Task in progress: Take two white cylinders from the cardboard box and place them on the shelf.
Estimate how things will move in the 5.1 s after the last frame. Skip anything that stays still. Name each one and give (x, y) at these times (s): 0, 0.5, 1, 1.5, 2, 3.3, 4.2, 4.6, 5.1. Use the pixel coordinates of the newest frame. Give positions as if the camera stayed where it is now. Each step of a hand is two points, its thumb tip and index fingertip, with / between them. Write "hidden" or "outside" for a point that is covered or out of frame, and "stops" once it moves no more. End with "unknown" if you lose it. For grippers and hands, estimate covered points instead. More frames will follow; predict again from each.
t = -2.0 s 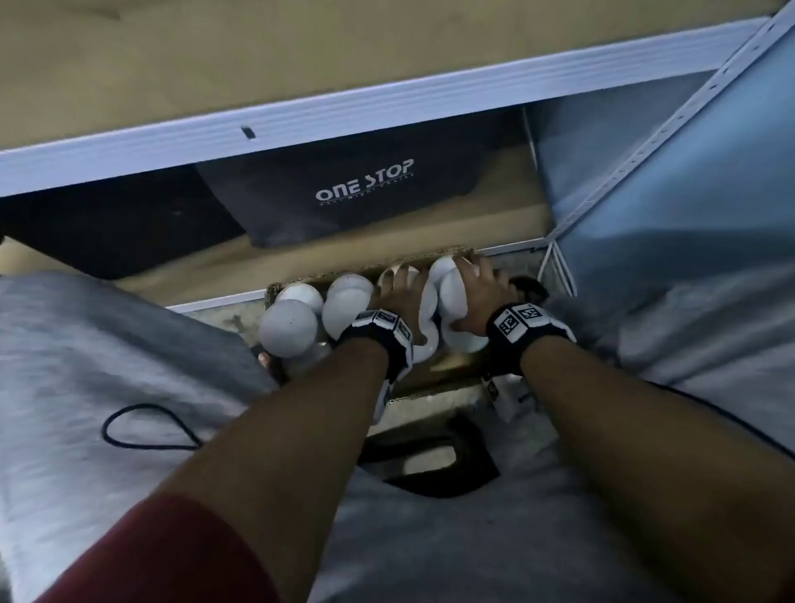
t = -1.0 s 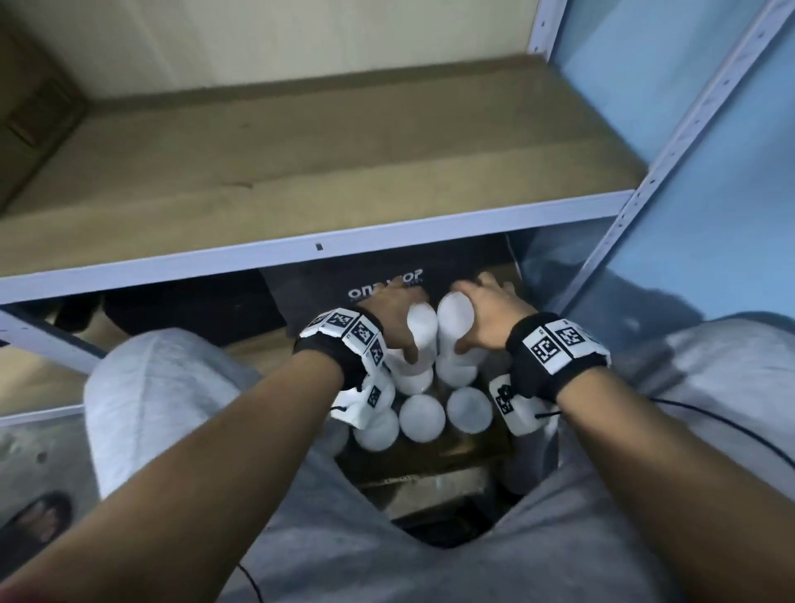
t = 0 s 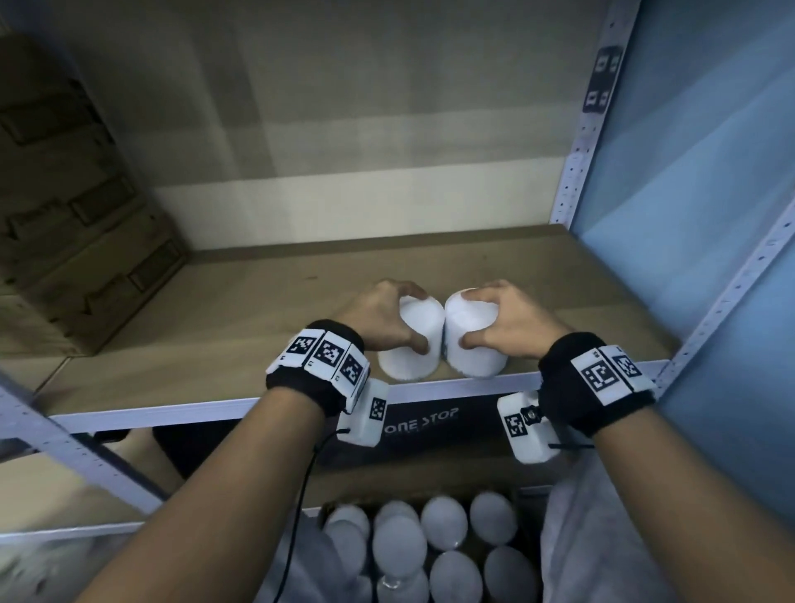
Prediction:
white cylinder: (414, 338) (414, 335) (417, 332) (436, 303) (450, 256) (448, 235) stops
white cylinder: (472, 333) (473, 330) (472, 327) (483, 299) (488, 256) (495, 231) stops
left hand: (427, 349)/(428, 297) (428, 338)/(425, 295) (409, 333)/(424, 324) (431, 298)/(445, 291) (446, 250)/(456, 247) (409, 288)/(404, 256) (329, 494)/(322, 472) (344, 561)/(332, 517) (357, 594)/(347, 509)
right hand: (456, 345)/(458, 297) (465, 336)/(466, 297) (483, 324)/(471, 316) (489, 292)/(480, 284) (494, 247)/(487, 242) (478, 283)/(476, 263) (365, 482)/(366, 457) (384, 542)/(389, 512) (380, 586)/(381, 512)

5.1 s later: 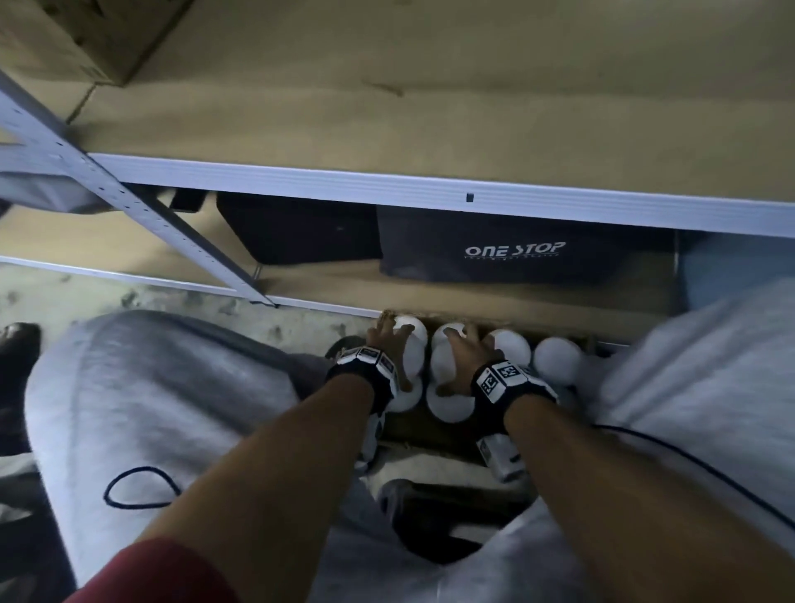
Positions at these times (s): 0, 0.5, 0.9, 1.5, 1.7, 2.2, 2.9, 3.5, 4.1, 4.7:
white cylinder: (409, 354) (414, 357) (421, 325) (411, 260) (421, 208) (472, 108) (479, 92) (488, 51) outside outside
white cylinder: (447, 361) (448, 360) (457, 334) (494, 276) (530, 223) (574, 111) (577, 101) (573, 57) outside outside
left hand: (412, 392)/(410, 320) (411, 380)/(413, 323) (418, 370)/(422, 297) (403, 314)/(435, 197) (422, 257)/(456, 108) (511, 104)/(493, 32) (493, 73)/(493, 45) (483, 27)/(499, 6) outside outside
right hand: (434, 392)/(445, 331) (442, 393)/(444, 334) (455, 371)/(453, 299) (489, 340)/(463, 224) (513, 281)/(511, 144) (554, 120)/(573, 47) (600, 91)/(598, 56) (611, 40)/(596, 16) outside outside

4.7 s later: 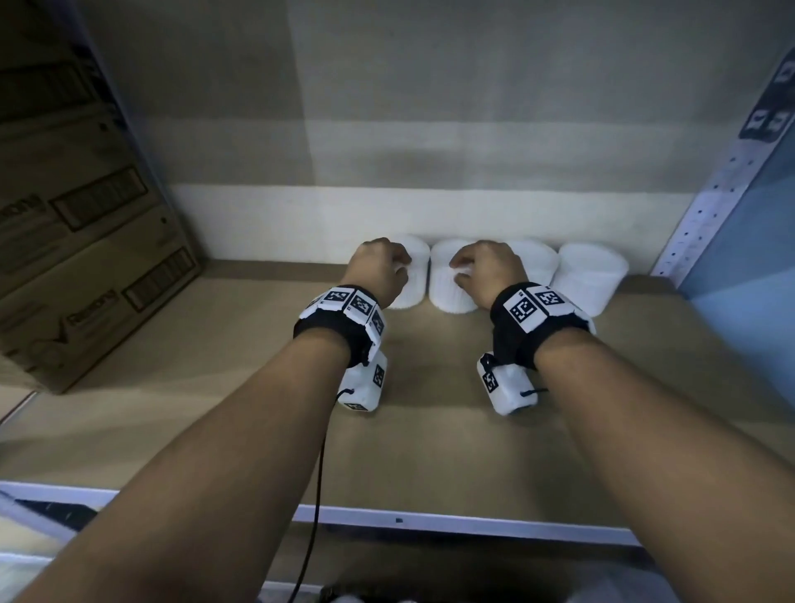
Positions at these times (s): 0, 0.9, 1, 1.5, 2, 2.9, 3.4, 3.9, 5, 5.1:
white cylinder: outside outside outside outside outside outside outside outside (394, 457) (395, 458)
white cylinder: outside outside outside outside outside outside outside outside (486, 471) (486, 476)
left hand: (399, 268)/(407, 260) (449, 401)/(452, 357) (459, 440)/(461, 390) outside outside outside outside outside/(504, 599) (416, 480)/(409, 387) (417, 479)/(410, 385)
right hand: (461, 272)/(452, 261) (515, 402)/(514, 364) (526, 436)/(525, 392) outside/(552, 579) outside outside outside outside/(544, 601) (457, 469)/(468, 398) (457, 470)/(471, 395)

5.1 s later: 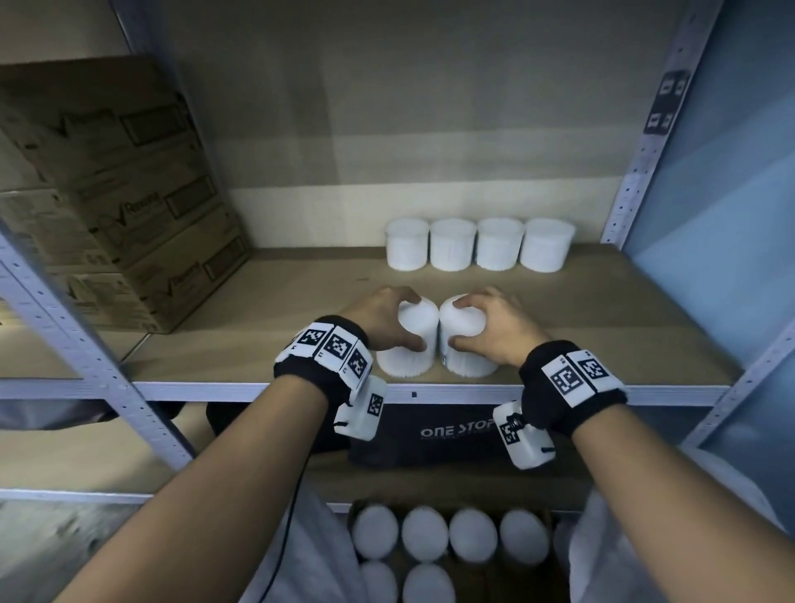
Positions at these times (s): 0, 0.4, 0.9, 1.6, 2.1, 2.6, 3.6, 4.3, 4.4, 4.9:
white cylinder: (410, 337) (408, 337) (394, 327) (327, 279) (318, 253) stops
white cylinder: (466, 336) (468, 335) (450, 323) (371, 277) (355, 249) (359, 244) stops
left hand: (424, 344)/(418, 297) (418, 334)/(416, 321) (393, 323)/(400, 314) (321, 275)/(328, 268) (310, 245)/(317, 241) (318, 237)/(324, 233) (350, 351)/(348, 325) (381, 545)/(375, 515) (381, 571)/(377, 539) outside/(381, 584)
right hand: (450, 340)/(457, 302) (473, 339)/(467, 322) (455, 321)/(448, 310) (371, 272)/(364, 265) (354, 243)/(350, 238) (358, 237)/(353, 231) (398, 355)/(393, 335) (413, 521)/(412, 518) (421, 553)/(418, 538) outside/(413, 564)

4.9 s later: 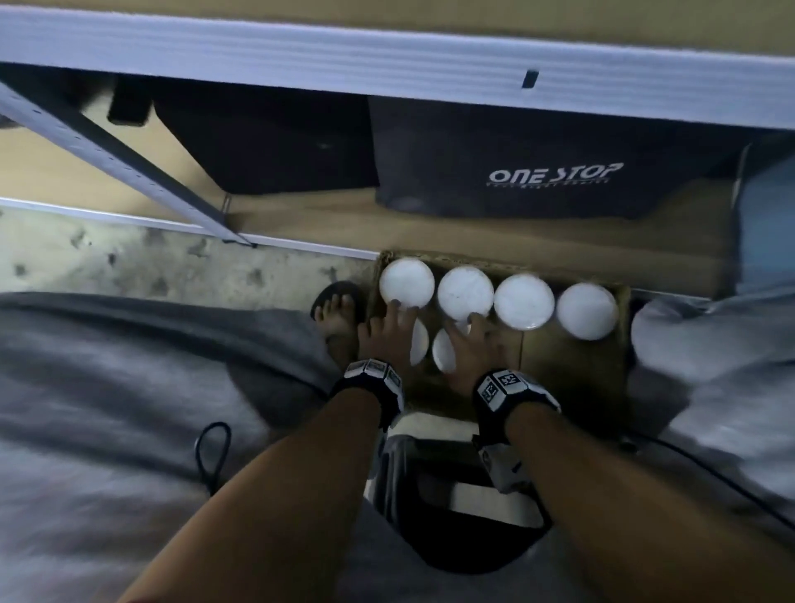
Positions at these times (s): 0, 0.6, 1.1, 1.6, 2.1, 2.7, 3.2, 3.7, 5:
white cylinder: (407, 341) (421, 353) (438, 344) hidden hidden hidden hidden outside outside
white cylinder: (452, 348) (459, 353) (515, 356) hidden hidden hidden hidden outside outside
left hand: (425, 378)/(409, 334) (434, 356)/(428, 305) (445, 340)/(450, 237) (614, 159)/outside outside outside outside outside outside
right hand: (434, 376)/(448, 322) (444, 369)/(448, 317) (482, 340)/(486, 246) outside outside outside outside outside outside

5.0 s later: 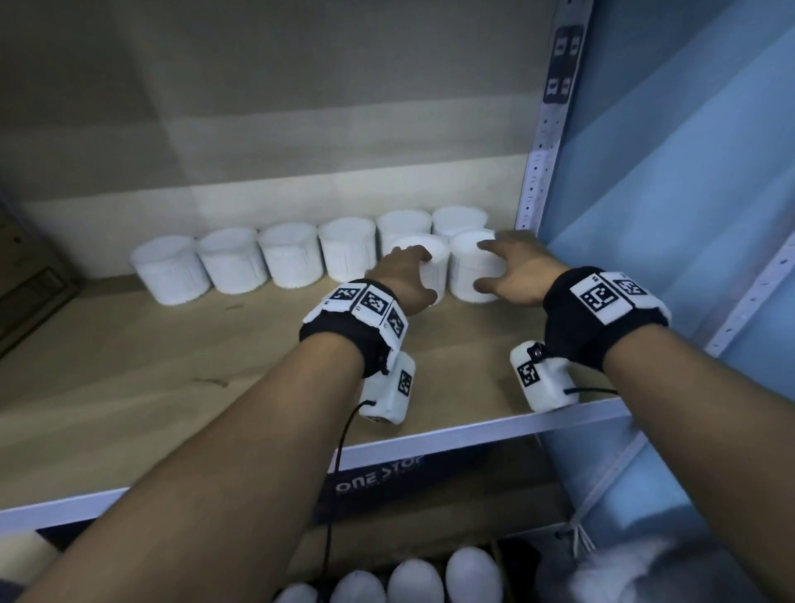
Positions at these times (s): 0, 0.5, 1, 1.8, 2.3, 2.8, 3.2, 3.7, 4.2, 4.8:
white cylinder: (415, 583) (415, 583) (415, 583) (422, 596) (424, 597) (424, 593) (413, 573) (369, 522) (293, 432) (286, 395)
white cylinder: (473, 576) (473, 576) (473, 576) (469, 582) (467, 585) (468, 579) (468, 568) (462, 534) (383, 415) (361, 385)
left hand: (431, 293)/(426, 253) (434, 383)/(425, 332) (425, 551)/(419, 509) outside/(424, 566) outside/(431, 570) outside/(428, 561) outside/(419, 535) (374, 589)/(384, 459) (290, 466)/(294, 369) (293, 421)/(275, 350)
right hand: (477, 280)/(483, 242) (487, 386)/(485, 360) (475, 532)/(475, 507) outside/(461, 557) outside/(453, 553) outside/(464, 543) outside/(455, 525) (448, 594)/(430, 467) (349, 451)/(349, 347) (326, 405)/(340, 338)

